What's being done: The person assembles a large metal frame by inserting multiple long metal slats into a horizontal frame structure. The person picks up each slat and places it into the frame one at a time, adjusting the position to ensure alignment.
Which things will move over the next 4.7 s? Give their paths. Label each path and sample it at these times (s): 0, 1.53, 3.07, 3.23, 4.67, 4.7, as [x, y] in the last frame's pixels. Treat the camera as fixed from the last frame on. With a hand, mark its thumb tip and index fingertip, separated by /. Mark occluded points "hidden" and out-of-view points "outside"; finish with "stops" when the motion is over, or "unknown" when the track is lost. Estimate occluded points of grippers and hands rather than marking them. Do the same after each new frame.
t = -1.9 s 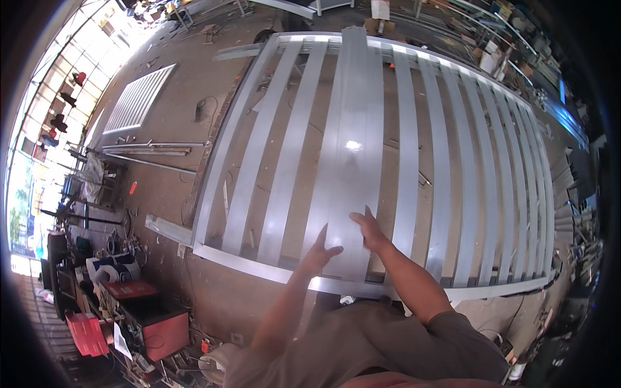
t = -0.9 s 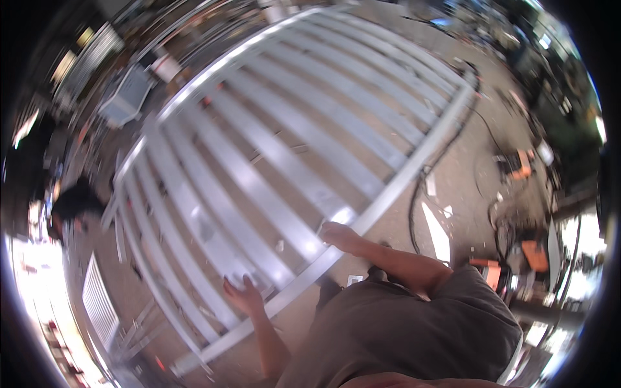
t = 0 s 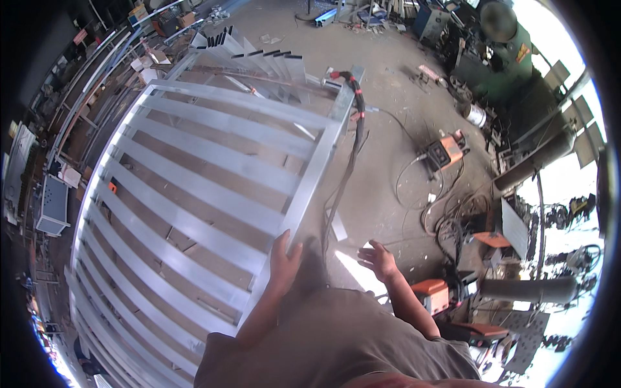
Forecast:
long silver metal slat: hidden [292, 75] outside outside [48, 301] [49, 296]
long silver metal slat: hidden [288, 86] outside outside hidden hidden
long silver metal slat: hidden [280, 67] outside outside hidden hidden
long silver metal slat: hidden [282, 62] outside outside hidden hidden
left hand: [298, 246]/[286, 232] [274, 54]/[268, 62] outside outside unknown
right hand: [375, 242]/[368, 242] [298, 61]/[290, 69] outside outside unknown

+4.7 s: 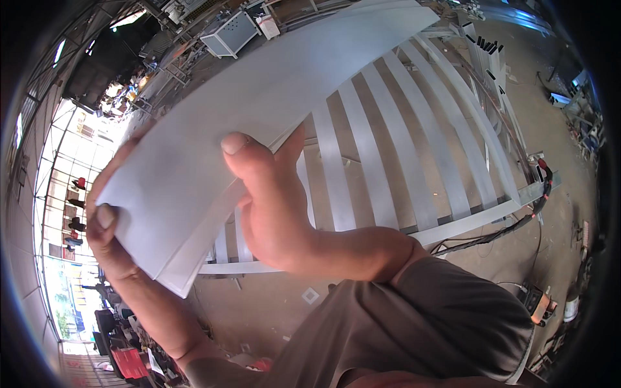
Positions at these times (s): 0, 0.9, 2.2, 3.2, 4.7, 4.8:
long silver metal slat: [262, 102] [309, 118] [373, 115] [468, 105] [450, 105] [449, 105]
long silver metal slat: hidden [301, 132] [313, 123] stops
left hand: [99, 206]/[145, 132] [305, 205]/[299, 191] [398, 222]/[383, 205] [491, 151]/[482, 150] [473, 156]/[463, 156] [471, 156]/[463, 155]
right hand: [232, 136]/[268, 97] [326, 163]/[322, 151] [395, 176]/[403, 167] [500, 174]/[501, 165] [485, 178]/[487, 169] [483, 178]/[485, 169]

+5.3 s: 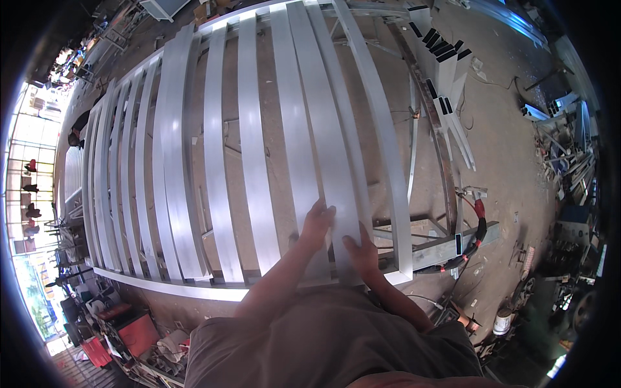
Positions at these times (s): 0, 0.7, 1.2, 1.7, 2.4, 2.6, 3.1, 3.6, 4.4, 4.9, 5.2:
long silver metal slat: [327, 126] [314, 126] [315, 126] [317, 126] [314, 127] [316, 127] [324, 150] [332, 210] [329, 213] [327, 212] [299, 156]
left hand: [334, 209]/[332, 199] [326, 210]/[322, 198] [327, 212]/[324, 199] [327, 211]/[325, 200] [327, 211]/[323, 200] [327, 210]/[324, 199] [329, 226]/[321, 217] [333, 234]/[323, 232] [334, 234]/[319, 226] [332, 233]/[320, 228] [318, 229]/[306, 221]

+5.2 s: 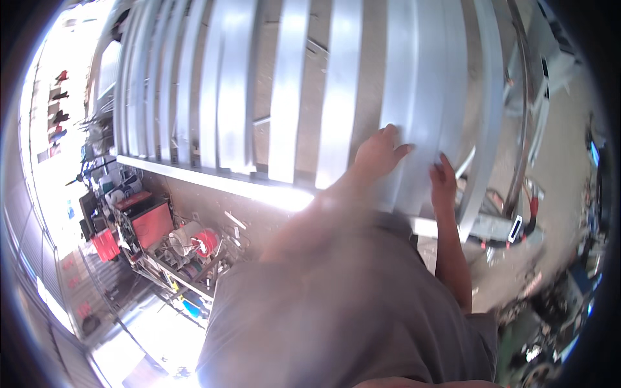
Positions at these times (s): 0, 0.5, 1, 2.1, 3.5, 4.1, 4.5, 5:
long silver metal slat: [236, 63] [226, 32] [258, 41] [359, 41] [357, 134] [352, 134] [351, 133] [325, 35]
left hand: [400, 146]/[386, 133] [250, 116]/[217, 96] [289, 109]/[273, 96] [369, 145]/[348, 128] [357, 146]/[352, 123] [358, 148]/[349, 122] [359, 148]/[351, 122] [307, 123]/[298, 104]
right hand: [432, 169]/[440, 156] [330, 146]/[335, 132] [294, 121]/[307, 120] [369, 159]/[379, 155] [367, 164]/[379, 147] [369, 164]/[379, 149] [370, 165]/[380, 152] [366, 168]/[375, 155]

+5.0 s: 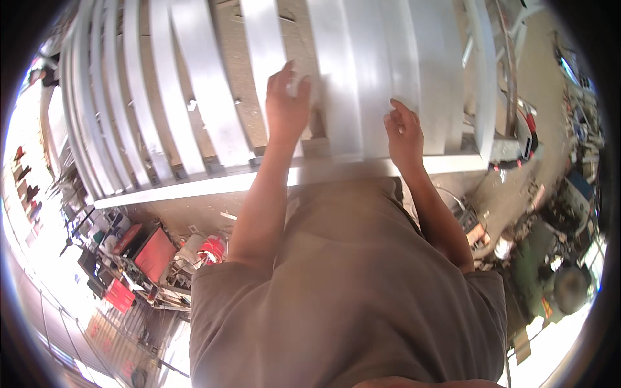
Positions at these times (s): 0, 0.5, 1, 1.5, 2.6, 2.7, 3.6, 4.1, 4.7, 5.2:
long silver metal slat: [204, 68] [178, 24] outside outside outside outside outside [302, 76] [300, 80] [292, 60]
left hand: [305, 83]/[286, 66] [225, 102]/[181, 94] [273, 84]/[259, 81] [309, 93]/[300, 87] [313, 92]/[302, 87] [312, 92]/[302, 87] [311, 92]/[300, 87] [304, 86]/[294, 84] [307, 87]/[289, 91] [301, 86]/[282, 80]
right hand: [382, 117]/[387, 102] [230, 99]/[228, 99] [289, 86]/[298, 85] [323, 98]/[328, 97] [328, 96]/[329, 93] [328, 96]/[329, 94] [325, 97]/[330, 93] [320, 97]/[326, 89] [318, 103]/[328, 84] [322, 100]/[330, 81]

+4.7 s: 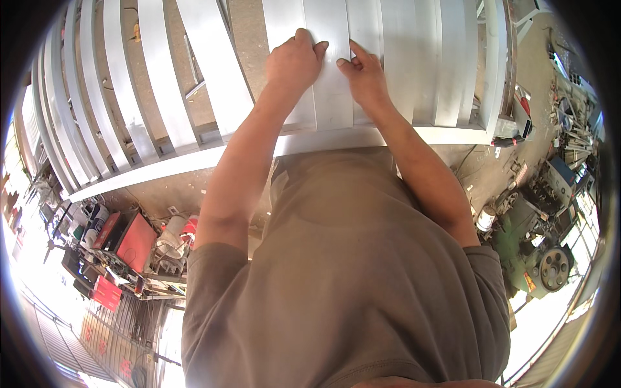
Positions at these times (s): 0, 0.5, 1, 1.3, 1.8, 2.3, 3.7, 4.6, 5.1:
long silver metal slat: [329, 34] [323, 11] outside stops
long silver metal slat: [212, 48] [212, 48] outside outside outside outside outside [247, 47] [247, 43]
left hand: [325, 45]/[302, 48] [319, 43]/[294, 36] [245, 67]/[194, 53] [226, 53]/[194, 54] [258, 45]/[258, 56] [268, 62]/[264, 70] [254, 57]/[254, 66] [250, 84]/[242, 68] [251, 83]/[241, 65]
right hand: [336, 63]/[345, 45] [340, 60]/[349, 42] [242, 82]/[241, 79] [241, 62]/[247, 67] [282, 59]/[290, 58] [287, 77]/[295, 79] [273, 72]/[285, 72] [268, 78]/[277, 66] [267, 76]/[283, 57]

